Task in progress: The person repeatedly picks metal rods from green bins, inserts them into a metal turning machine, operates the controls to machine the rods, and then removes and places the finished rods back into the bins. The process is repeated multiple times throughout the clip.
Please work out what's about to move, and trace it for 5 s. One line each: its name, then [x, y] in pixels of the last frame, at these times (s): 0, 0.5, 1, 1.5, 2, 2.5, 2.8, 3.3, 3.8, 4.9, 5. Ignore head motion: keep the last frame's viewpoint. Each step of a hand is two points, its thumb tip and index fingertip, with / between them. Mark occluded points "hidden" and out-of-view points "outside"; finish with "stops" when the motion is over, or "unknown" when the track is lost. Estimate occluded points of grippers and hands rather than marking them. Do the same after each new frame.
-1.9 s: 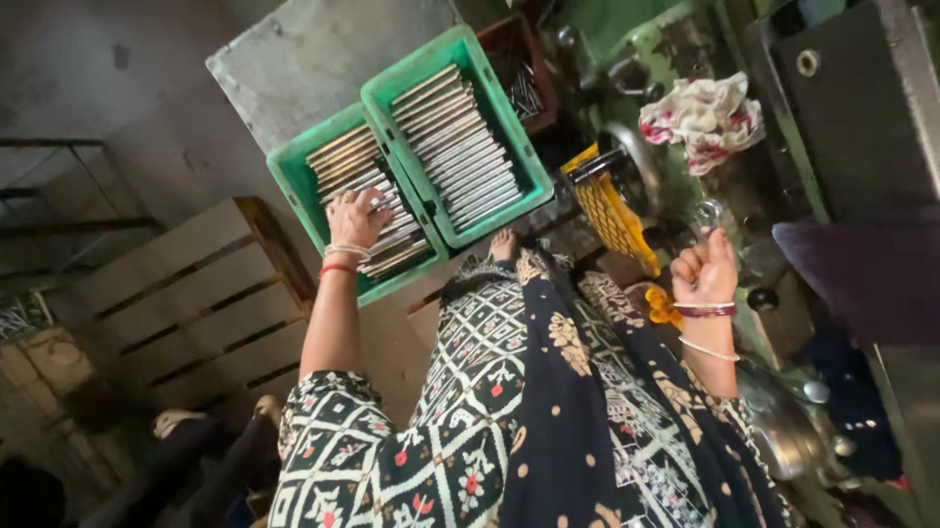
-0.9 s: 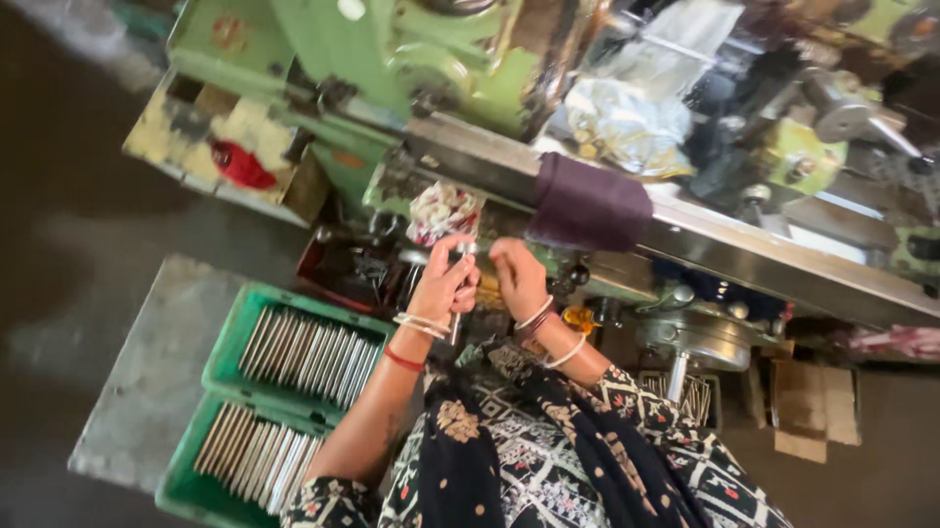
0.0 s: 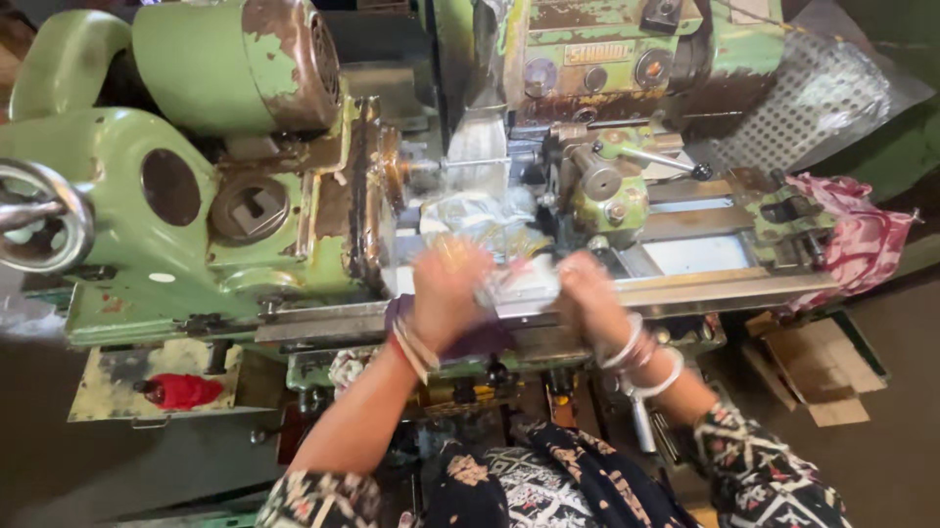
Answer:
small metal ring wrench: hidden hidden hidden hidden hidden [832, 200] [738, 271] [611, 368] hidden hidden [387, 383]
metal rod: [473, 163] [473, 163] [477, 174] [481, 184] [483, 181] [486, 181] [413, 236] [239, 368] hidden hidden hidden
metal rod: [442, 285] [489, 177] [484, 173] [478, 167] [480, 163] [486, 163] [478, 161] [478, 161] hidden hidden hidden
round metal drive clamp: [450, 280] [458, 154] [451, 160] [446, 160] [444, 166] [444, 165] [442, 163] [442, 163] hidden hidden hidden
round metal drive clamp: [439, 167] hidden hidden hidden hidden hidden hidden [238, 355] [366, 407] [342, 504] outside
left hand: [501, 257]/[481, 264] [471, 132]/[478, 144] [459, 135]/[459, 145] [452, 139]/[459, 147] [446, 135]/[458, 140] [448, 134]/[461, 138] [526, 167]/[507, 165] [271, 342]/[259, 339] [374, 408]/[354, 401] [348, 504]/[343, 511] outside
right hand: [564, 272]/[561, 283] [702, 160]/[697, 155] [688, 171]/[684, 168] [696, 157]/[690, 153] [677, 181]/[679, 183] [827, 201]/[827, 173] [751, 293]/[753, 284] [604, 371]/[603, 365] [391, 388]/[389, 401] [385, 392]/[387, 395] [399, 380]/[402, 385]

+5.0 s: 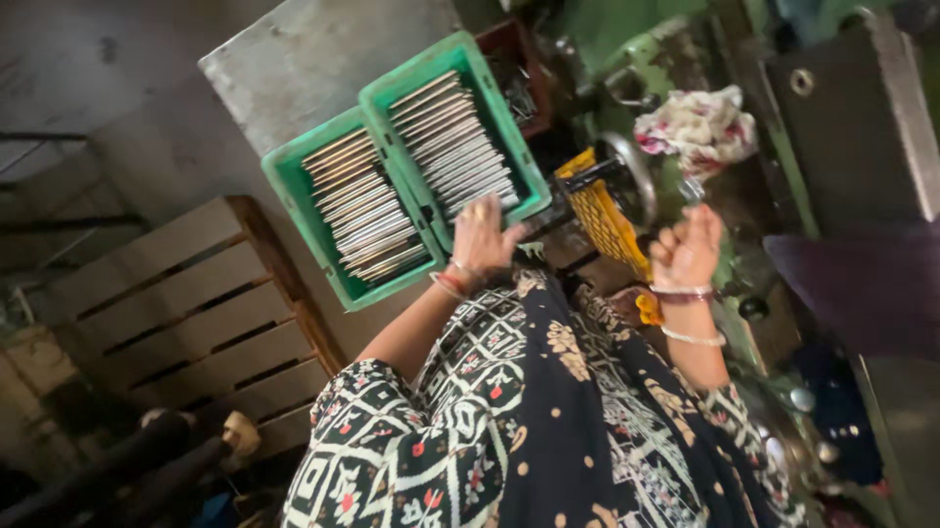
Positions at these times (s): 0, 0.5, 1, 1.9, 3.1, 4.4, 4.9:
small metal ring wrench: [692, 192] [716, 232] [660, 204] hidden outside outside hidden
metal rod: hidden [350, 190] [431, 195] [652, 208] [751, 209] outside outside
round metal drive clamp: [502, 197] [360, 187] [579, 166] [686, 246] [749, 208] outside outside
left hand: [526, 223]/[496, 190] [375, 180]/[368, 165] [580, 174]/[591, 157] [703, 255]/[693, 234] [798, 222]/[741, 215] outside outside
right hand: [702, 207]/[696, 212] [726, 246]/[712, 251] [665, 216]/[659, 219] [688, 242]/[662, 280] outside outside outside

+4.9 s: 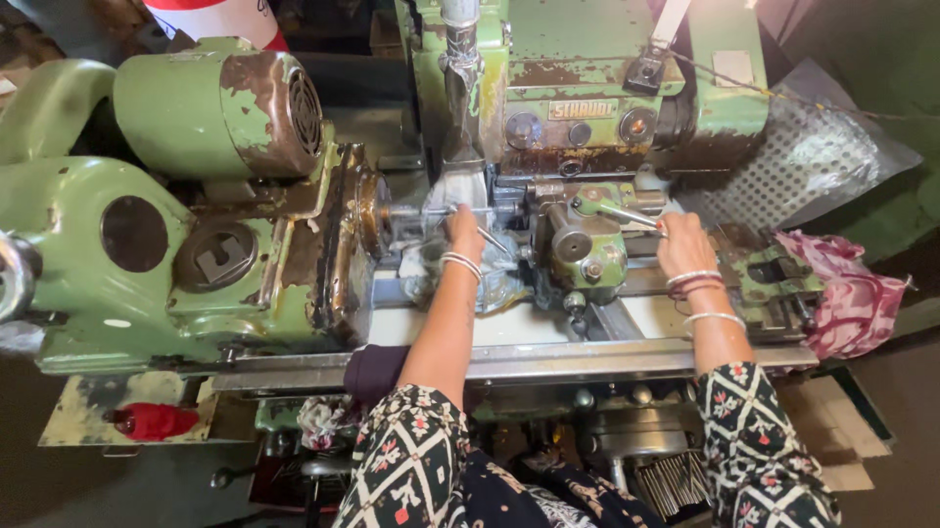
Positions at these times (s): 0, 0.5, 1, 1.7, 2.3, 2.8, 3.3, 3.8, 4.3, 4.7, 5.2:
small metal ring wrench: hidden hidden hidden hidden hidden hidden hidden [768, 256] [617, 368] [516, 444] [458, 438]
metal rod: [467, 210] [467, 210] [467, 210] [467, 210] [467, 210] [463, 217] [458, 225] [462, 224] [339, 349] [213, 478] outside
metal rod: [483, 233] [478, 223] [476, 222] [476, 221] [478, 220] [471, 222] [463, 212] [462, 212] [461, 210] [461, 210] hidden
round metal drive clamp: [420, 214] [420, 214] [420, 214] [420, 214] [420, 214] hidden hidden hidden hidden [216, 449] [283, 473]
round metal drive clamp: [451, 211] [444, 204] [444, 205] [442, 205] [444, 202] [437, 209] [428, 212] [424, 212] [422, 213] [422, 213] hidden
left hand: [458, 189]/[470, 198] [448, 183]/[456, 191] [447, 184]/[453, 191] [445, 185]/[452, 189] [451, 182]/[462, 193] [439, 186]/[445, 199] [424, 184]/[438, 188] [432, 177]/[436, 182] [498, 235]/[463, 215] [227, 430]/[220, 440] [299, 475]/[271, 463]
right hand: [666, 232]/[660, 221] [665, 226]/[663, 220] [664, 227]/[663, 222] [665, 229]/[664, 222] [668, 228]/[662, 221] [661, 232]/[661, 228] [664, 220]/[662, 223] [773, 262]/[764, 223] [704, 386]/[708, 376] [513, 449]/[511, 448] [314, 440]/[317, 454]

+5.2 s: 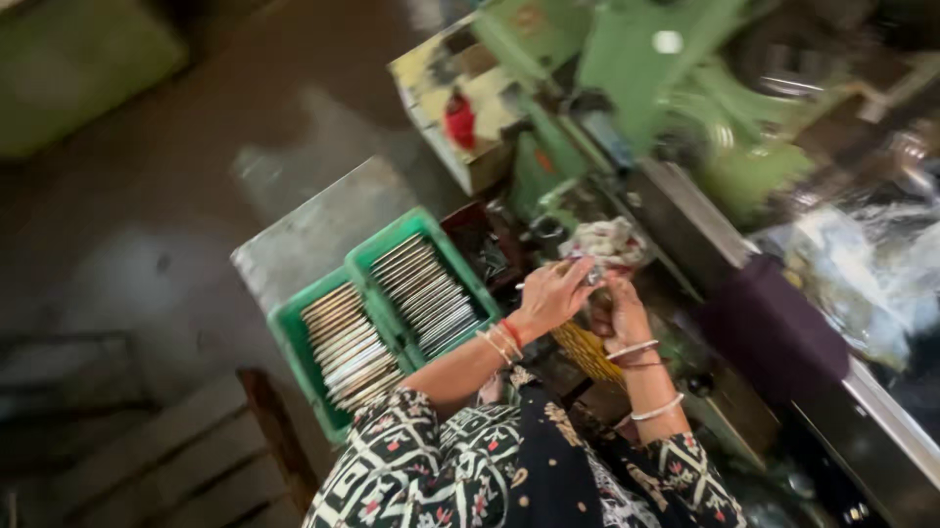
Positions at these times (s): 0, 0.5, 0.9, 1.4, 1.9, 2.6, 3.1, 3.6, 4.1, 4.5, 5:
small metal ring wrench: [686, 391] [652, 336] [624, 291] [658, 330] [617, 314] hidden hidden [704, 425] outside outside outside
metal rod: [552, 280] [487, 299] [444, 312] hidden hidden hidden hidden hidden hidden hidden hidden
metal rod: hidden hidden hidden [346, 334] [426, 323] [576, 301] [561, 321] [551, 289] [566, 263] [614, 271] [710, 300]
round metal drive clamp: [592, 274] [545, 280] [446, 305] [355, 328] [435, 314] [590, 287] [582, 372] [548, 288] [554, 264] [604, 269] [692, 300]
left hand: [596, 286]/[592, 259] [550, 291]/[536, 270] [452, 315]/[456, 308] [362, 324]/[359, 313] [443, 259]/[444, 254] [592, 299]/[594, 283] [611, 366]/[589, 359] [580, 294]/[552, 293] [589, 268]/[566, 290] [646, 273]/[622, 289] [741, 307]/[712, 305]
right hand: [610, 272]/[600, 282] [566, 299]/[560, 297] [633, 297]/[628, 302] [669, 336]/[660, 341] [618, 322]/[617, 324] [623, 300]/[607, 308] [592, 353]/[577, 385] [694, 418]/[686, 417] outside outside outside

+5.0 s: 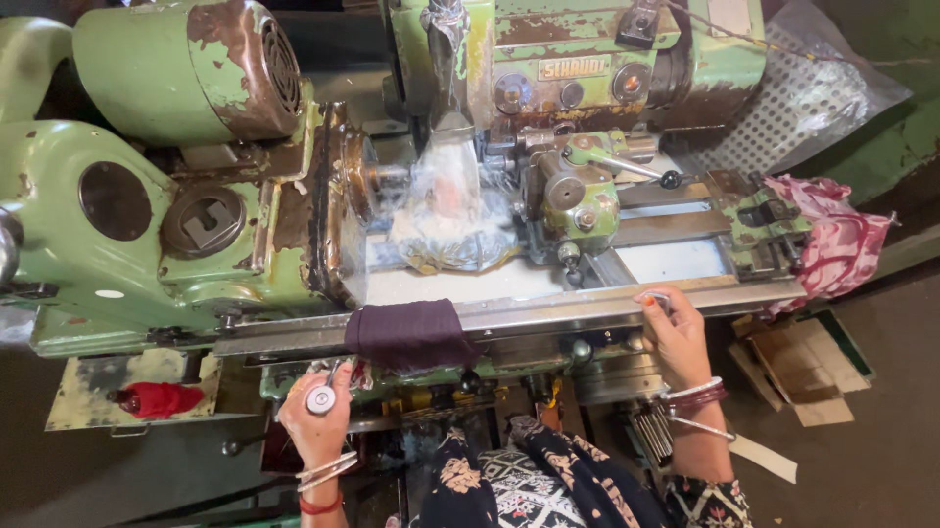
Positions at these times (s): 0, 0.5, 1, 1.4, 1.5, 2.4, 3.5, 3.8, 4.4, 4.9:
small metal ring wrench: [655, 301] [696, 212] hidden hidden hidden hidden hidden hidden hidden hidden
metal rod: hidden [458, 155] [458, 155] [458, 155] [458, 155] [458, 155] [458, 155] [454, 161] [446, 172] [447, 166]
metal rod: [326, 387] [411, 273] [474, 187] [470, 182] [465, 180] [464, 174] [468, 176] [450, 166] [450, 175] [451, 166]
round metal drive clamp: [320, 399] [375, 278] [438, 164] [435, 159] [429, 159] [427, 156] [431, 155] [414, 153] [416, 165] [414, 164]
left hand: [347, 368]/[335, 385] [409, 245]/[392, 269] [441, 138]/[449, 145] [439, 137]/[446, 143] [435, 139]/[440, 144] [430, 137]/[436, 142] [439, 134]/[446, 144] [422, 129]/[425, 135] [413, 139]/[418, 146] [410, 138]/[423, 139]
right hand: [648, 301]/[642, 301] [680, 217]/[684, 217] [652, 165]/[649, 157] [655, 172]/[652, 161] [655, 172]/[653, 162] [655, 172]/[652, 159] [652, 163]/[647, 159] [643, 184]/[646, 180] [659, 159]/[652, 155] [658, 154]/[651, 157]

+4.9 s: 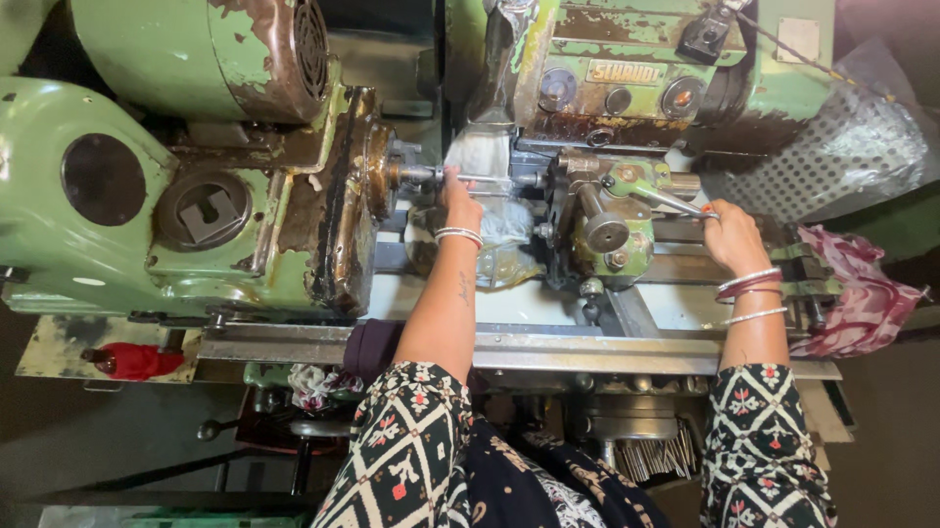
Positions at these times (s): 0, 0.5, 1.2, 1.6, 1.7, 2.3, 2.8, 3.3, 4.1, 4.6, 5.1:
small metal ring wrench: hidden hidden hidden hidden hidden hidden [307, 443] [376, 403] [314, 448] hidden hidden
tailstock lever with black knob: [665, 199] [662, 204] [659, 220] stops
metal rod: [480, 195] [483, 195] hidden hidden hidden [246, 508] outside outside hidden hidden hidden
metal rod: hidden hidden hidden hidden hidden hidden hidden hidden outside [277, 524] [218, 518]
round metal drive clamp: hidden hidden hidden [175, 417] [223, 454] [270, 510] hidden hidden [226, 517] [268, 469] [274, 495]
left hand: [440, 148]/[454, 149] [445, 145]/[454, 148] [508, 210]/[484, 184] [190, 409]/[184, 398] [236, 435]/[223, 436] [281, 514]/[261, 495] [265, 514]/[263, 514] outside [220, 524]/[227, 510] [276, 479]/[271, 457] [293, 489]/[270, 491]
right hand: [709, 210]/[700, 211] [707, 237]/[699, 216] [643, 365]/[636, 364] [527, 417]/[521, 418] [441, 430]/[439, 434] [295, 485]/[297, 499] [310, 443]/[312, 447] [386, 407]/[387, 413] [323, 453]/[327, 454] [289, 469]/[287, 479] [317, 465]/[333, 496]

